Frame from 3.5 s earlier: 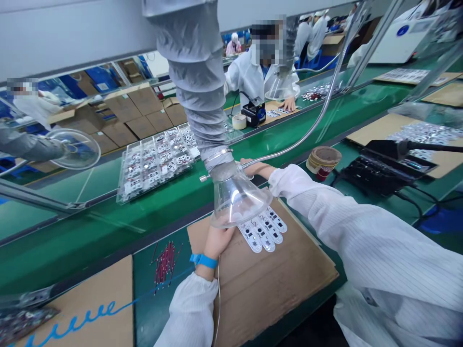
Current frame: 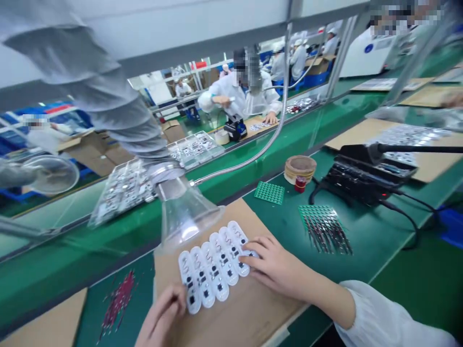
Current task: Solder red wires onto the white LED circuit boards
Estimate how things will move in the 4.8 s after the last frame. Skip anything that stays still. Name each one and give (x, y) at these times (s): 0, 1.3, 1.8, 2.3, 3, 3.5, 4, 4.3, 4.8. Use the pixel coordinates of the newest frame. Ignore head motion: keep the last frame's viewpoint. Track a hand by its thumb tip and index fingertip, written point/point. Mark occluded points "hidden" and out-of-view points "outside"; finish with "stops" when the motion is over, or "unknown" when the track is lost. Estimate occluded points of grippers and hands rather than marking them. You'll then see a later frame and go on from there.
black soldering iron: (385, 148) (385, 148) (439, 145) (290, 226) (290, 237) (289, 238) (289, 239) (287, 240) (293, 233)
right hand: (251, 271)/(239, 262) (332, 226)/(323, 236) outside/(438, 162) (271, 226)/(275, 224) (267, 234)/(271, 238) (264, 234)/(271, 239) (264, 235)/(271, 241) (264, 236)/(268, 241) (270, 231)/(271, 237)

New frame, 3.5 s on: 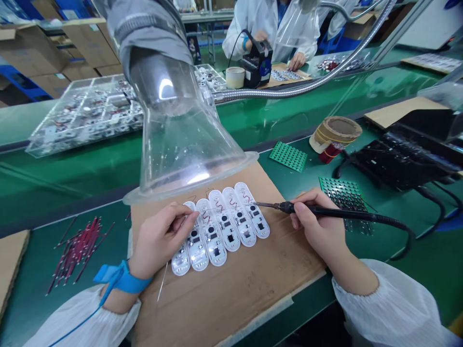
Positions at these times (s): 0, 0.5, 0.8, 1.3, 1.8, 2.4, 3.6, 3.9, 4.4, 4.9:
black soldering iron: (302, 209) (302, 210) (298, 211) (311, 206) (293, 213) (294, 213) (292, 216) (281, 214) (274, 216) (278, 214)
thin silver solder wire: (164, 274) (165, 271) (164, 274) (162, 273) (163, 271) (163, 271) (155, 266) stops
left hand: (193, 212)/(189, 217) (188, 211)/(188, 215) (190, 212)/(190, 216) (181, 207)/(181, 211) (183, 209)/(183, 212) (184, 209)/(185, 212) (172, 205)/(172, 208) stops
right hand: (294, 200)/(294, 208) (295, 202)/(294, 210) (291, 203)/(289, 209) (308, 198)/(302, 205) (283, 204)/(282, 213) (286, 205)/(284, 212) (282, 206)/(283, 216) (271, 205)/(272, 215) (262, 209)/(264, 217) (267, 205)/(268, 214)

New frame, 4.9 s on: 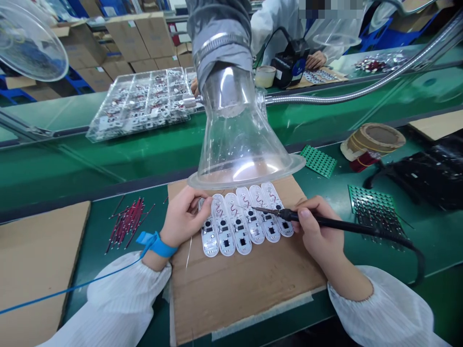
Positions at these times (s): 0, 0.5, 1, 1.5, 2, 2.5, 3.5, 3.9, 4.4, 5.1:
black soldering iron: (304, 218) (296, 221) (302, 223) (289, 227) (287, 228) (283, 231) (288, 225) (272, 234) (267, 236) (265, 236)
thin silver solder wire: (190, 248) (190, 249) (188, 247) (189, 248) (190, 251) (188, 250) (146, 269) (158, 272) stops
left hand: (207, 198)/(207, 202) (209, 199)/(209, 203) (205, 198)/(205, 202) (206, 200)/(206, 205) (208, 201)/(208, 206) (205, 202)/(205, 207) (181, 206)/(178, 208) (180, 218)/(178, 221) (185, 219)/(183, 224) (184, 219)/(182, 224)
right hand: (297, 207)/(295, 217) (284, 211)/(284, 219) (298, 215)/(295, 220) (277, 219)/(278, 227) (276, 222)/(277, 228) (271, 223)/(271, 228) (281, 228)/(277, 217) (262, 233)/(262, 225) (259, 233)/(259, 230) (256, 232)/(256, 229)

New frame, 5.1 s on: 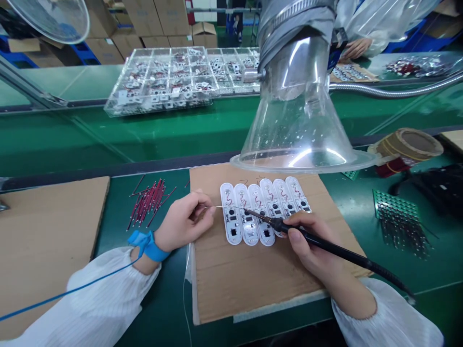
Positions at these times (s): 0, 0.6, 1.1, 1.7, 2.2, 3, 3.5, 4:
black soldering iron: (295, 231) (293, 230) (292, 232) (284, 228) (280, 227) (275, 228) (277, 231) (303, 243)
thin silver solder wire: (187, 255) (188, 256) (186, 255) (186, 254) (187, 252) (186, 252) (185, 251) (225, 341)
left hand: (209, 207)/(210, 211) (209, 205)/(209, 210) (204, 199)/(204, 204) (205, 200)/(204, 206) (207, 202)/(207, 207) (206, 202)/(205, 208) (201, 199)/(200, 205) (282, 262)/(281, 265)
right hand: (285, 227)/(284, 224) (282, 229)/(282, 224) (280, 227)/(280, 226) (273, 222)/(272, 219) (268, 220)/(268, 222) (266, 222)/(264, 221) (268, 224)/(268, 223) (288, 255)/(282, 253)

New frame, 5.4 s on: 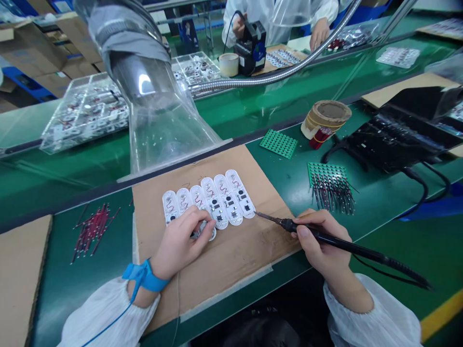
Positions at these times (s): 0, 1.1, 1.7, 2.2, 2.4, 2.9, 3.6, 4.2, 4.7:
black soldering iron: (305, 231) (303, 232) (306, 232) (295, 234) (291, 233) (291, 233) (288, 234) (288, 236) (293, 231)
left hand: (209, 219)/(210, 224) (211, 219)/(211, 225) (209, 219)/(210, 225) (203, 217)/(205, 222) (205, 217)/(206, 224) (207, 217)/(207, 225) (206, 217)/(206, 224) (206, 218)/(206, 225) (191, 214)/(197, 218)
right hand: (297, 222)/(295, 224) (290, 225)/(290, 226) (295, 227)/(294, 225) (284, 226)/(283, 228) (280, 226)/(278, 227) (281, 227)/(278, 226) (276, 229)/(276, 229) (276, 230)/(275, 229) (286, 226)/(281, 226)

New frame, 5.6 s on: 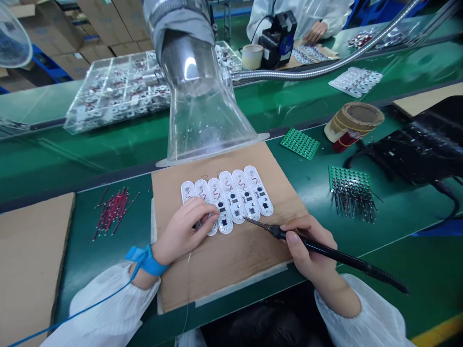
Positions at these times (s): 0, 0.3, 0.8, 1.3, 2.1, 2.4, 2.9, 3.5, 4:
black soldering iron: (294, 238) (294, 239) (291, 239) (291, 238) (284, 240) (282, 244) (279, 245) (277, 245) (273, 247)
thin silver solder wire: (188, 265) (188, 266) (187, 264) (186, 264) (174, 279) stops
left hand: (214, 214)/(217, 218) (213, 214)/(217, 218) (214, 215)/(217, 218) (213, 216)/(217, 219) (198, 225)/(198, 227) (201, 227)/(201, 232) (202, 227)/(203, 232) stops
right hand: (284, 230)/(282, 232) (285, 232)/(283, 233) (279, 232)/(278, 232) (280, 232)/(279, 231) (277, 233)/(273, 232) (273, 237)/(271, 238) (270, 238)/(268, 238) (268, 240)/(266, 238) (262, 242)/(261, 241)

